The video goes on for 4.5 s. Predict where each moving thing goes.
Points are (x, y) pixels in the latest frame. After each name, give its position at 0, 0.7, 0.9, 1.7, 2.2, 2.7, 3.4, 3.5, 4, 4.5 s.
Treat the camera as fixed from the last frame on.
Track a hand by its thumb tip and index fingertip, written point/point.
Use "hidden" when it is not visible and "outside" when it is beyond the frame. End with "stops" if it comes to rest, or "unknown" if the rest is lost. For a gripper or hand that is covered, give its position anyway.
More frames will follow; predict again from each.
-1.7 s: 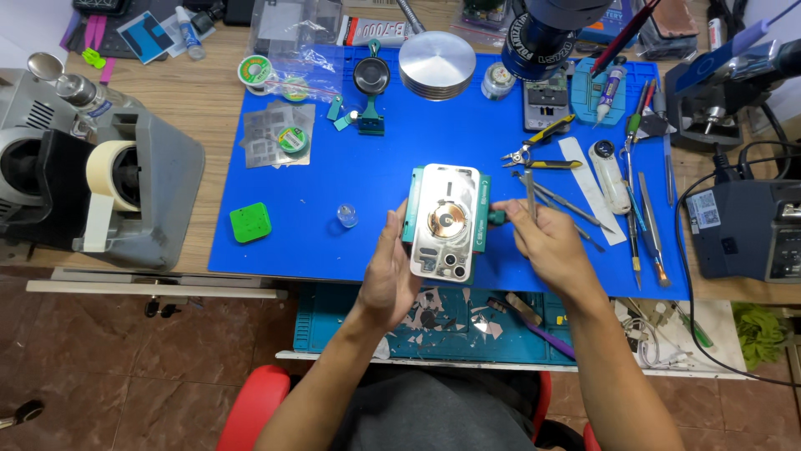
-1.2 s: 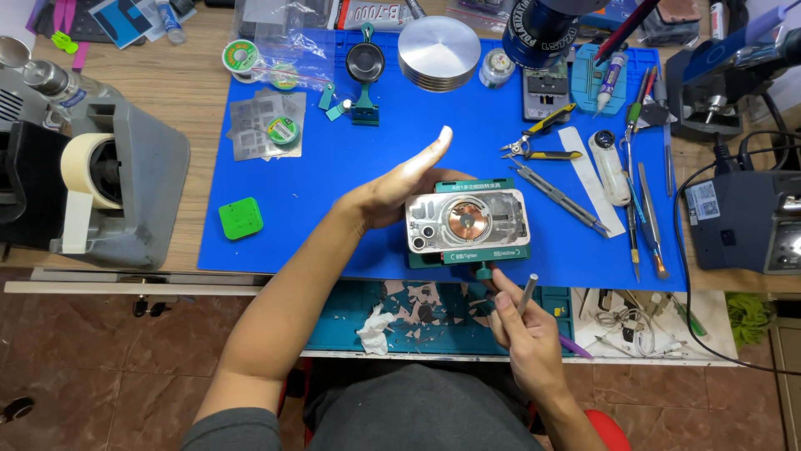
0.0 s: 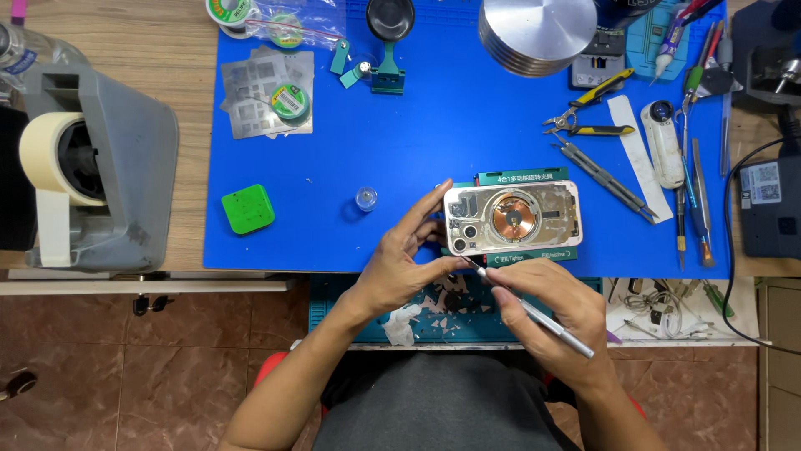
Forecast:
silver precision knife: (533, 311) (528, 299) (525, 300) (521, 303) (587, 294) hidden hidden hidden hidden hidden
right hand: (497, 291)/(490, 272) (485, 283)/(486, 266) (485, 282)/(485, 269) (483, 283)/(487, 273) (551, 340)/(553, 244) (503, 287)/(476, 253) (492, 284)/(465, 251) (494, 282)/(463, 252) (502, 293)/(462, 253) (498, 291)/(461, 250)

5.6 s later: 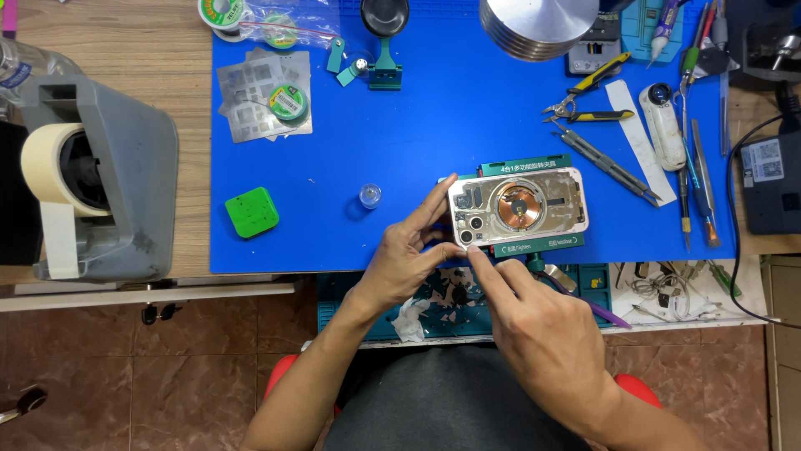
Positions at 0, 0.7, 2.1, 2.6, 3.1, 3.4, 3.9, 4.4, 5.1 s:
silver precision knife: hidden hidden (546, 272) (554, 273) (544, 272) (552, 266) (549, 266) (594, 269) (583, 275)
left hand: (466, 249)/(453, 175) (468, 248)/(455, 175) (471, 248)/(464, 246) (442, 266)/(416, 275) (479, 249)/(467, 254) (467, 244)/(464, 254) (460, 235)/(463, 255) (438, 259)/(444, 239) (498, 235)/(470, 166)
right hand: (502, 288)/(474, 247) (506, 288)/(475, 246) (549, 290)/(549, 259) (560, 288)/(552, 264) (550, 287)/(547, 262) (558, 283)/(556, 256) (553, 280)/(549, 254) (569, 270)/(572, 244) (536, 281)/(590, 222)

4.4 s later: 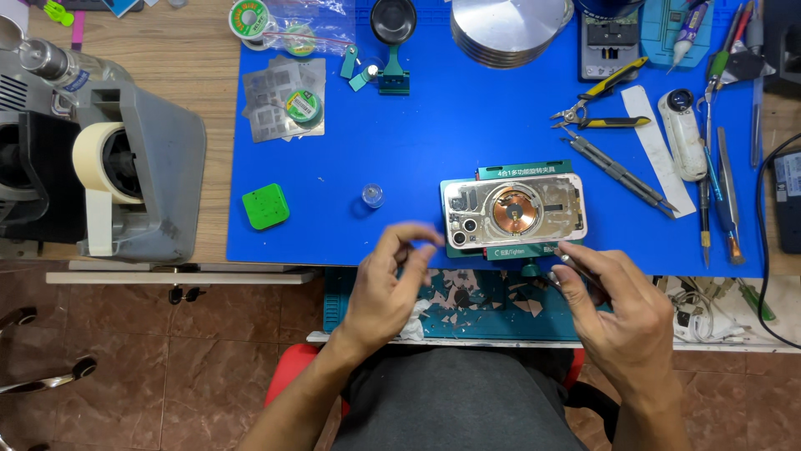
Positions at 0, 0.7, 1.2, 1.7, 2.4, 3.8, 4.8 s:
phone clamped in a teal repair holder: (513, 212) (517, 208) (526, 198) stops
silver precision knife: (582, 273) (576, 279) (605, 253) (679, 310) (624, 306) (539, 312) (546, 342)
left hand: (428, 255)/(435, 237) (484, 234)/(465, 167) (469, 257)/(463, 174) (429, 219)/(425, 179) (507, 233)/(477, 179) (458, 248)/(441, 192) (434, 269)/(441, 269)
right hand: (557, 273)/(562, 247) (528, 284)/(586, 227) (552, 263)/(597, 217) (652, 267)/(622, 237) (579, 270)/(574, 253) (515, 282)/(515, 258) (507, 305)/(510, 280)

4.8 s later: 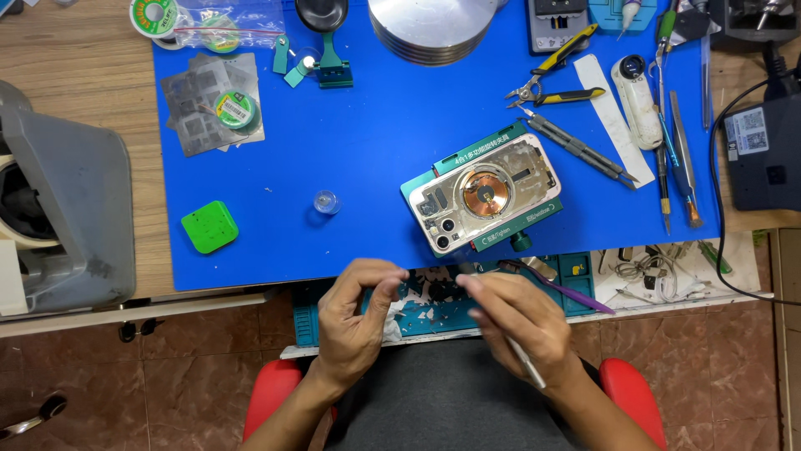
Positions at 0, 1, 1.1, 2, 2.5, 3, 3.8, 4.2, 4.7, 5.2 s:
silver precision knife: (516, 347) (463, 352) (489, 325) (481, 312) (467, 314) (463, 318) (462, 318) (457, 321) stops
left hand: (395, 283)/(403, 281) (372, 393)/(391, 363) (362, 390)/(373, 387) (425, 246)/(408, 189) stops
right hand: (474, 311)/(473, 287) (449, 393)/(416, 322) (478, 356)/(452, 290) (467, 300)/(456, 277) (455, 296)/(442, 270) (451, 300)/(439, 270) (447, 300)/(437, 270) (441, 298)/(432, 270) stops

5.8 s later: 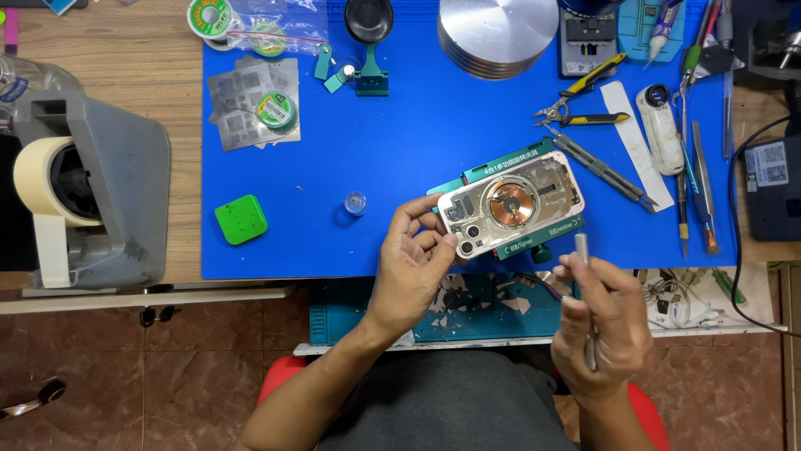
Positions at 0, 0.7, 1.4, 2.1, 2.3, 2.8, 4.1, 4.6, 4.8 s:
silver precision knife: (587, 304) (619, 296) (617, 289) (575, 293) (553, 278) (535, 285) (537, 283) (533, 283) (530, 286)
left hand: (457, 236)/(445, 197) (465, 234)/(447, 206) (467, 230)/(449, 204) (474, 273)/(441, 214) (472, 267)/(437, 204) (468, 269)/(431, 210) (465, 262)/(426, 224) stops
right hand: (570, 301)/(573, 265) (597, 287)/(604, 264) (596, 272)/(606, 256) (543, 279)/(531, 256) (509, 269)/(498, 249) (488, 268)/(486, 254) (491, 267)/(487, 257) (485, 268)/(483, 257) (480, 271)/(478, 257)

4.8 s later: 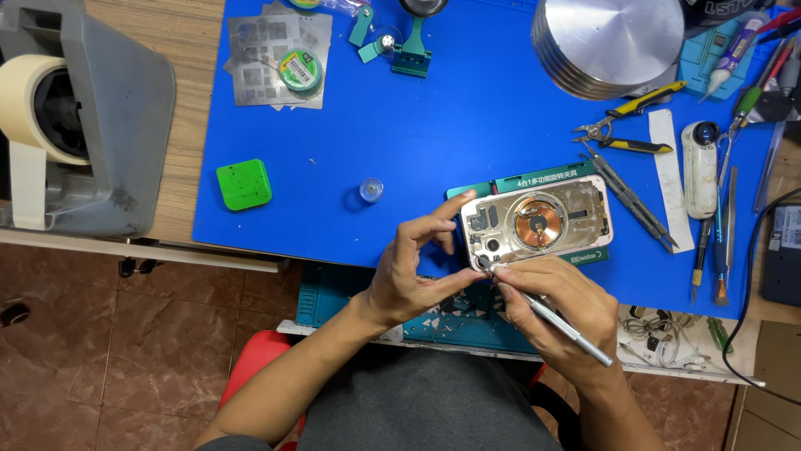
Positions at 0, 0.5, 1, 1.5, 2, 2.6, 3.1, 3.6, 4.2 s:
phone clamped in a teal repair holder: (537, 224) (538, 224) (537, 224) (538, 225) (541, 232) (559, 241) (530, 253) (527, 241) (517, 230)
silver precision knife: (551, 316) (552, 316) (551, 316) (547, 314) (639, 347) (647, 293) (618, 198) (556, 146) (624, 285)
left hand: (481, 274)/(450, 231) (482, 274)/(449, 233) (482, 274)/(449, 233) (482, 273)/(449, 232) (492, 293)/(462, 191) (451, 204)/(485, 207) (476, 300)/(499, 281) (511, 309)/(507, 265) (479, 280)/(460, 230)
right hand: (499, 289)/(500, 275) (505, 288)/(507, 276) (501, 289)/(504, 275) (501, 288)/(503, 274) (623, 317)/(628, 291) (639, 267)/(649, 229) (587, 160)/(539, 149) (543, 125)/(478, 130) (618, 261)/(596, 219)

